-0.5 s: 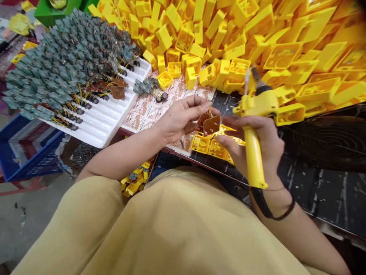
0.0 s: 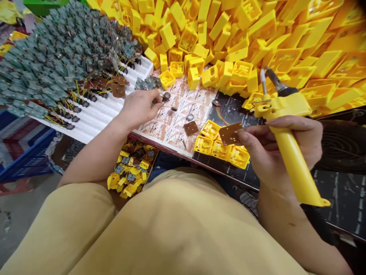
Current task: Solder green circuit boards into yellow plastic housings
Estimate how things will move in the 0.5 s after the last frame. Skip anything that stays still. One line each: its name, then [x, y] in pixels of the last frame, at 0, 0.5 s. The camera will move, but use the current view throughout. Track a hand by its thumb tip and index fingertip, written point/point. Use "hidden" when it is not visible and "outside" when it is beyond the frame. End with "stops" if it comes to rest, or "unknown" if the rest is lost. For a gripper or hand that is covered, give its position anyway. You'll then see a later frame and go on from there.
yellow soldering gun: [284, 122] [280, 137]
brown-backed circuit board with wires: [230, 134] [222, 142]
left hand: [163, 106]/[162, 106] [225, 120]/[225, 125]
right hand: [230, 138]/[265, 124] [224, 149]/[245, 148]

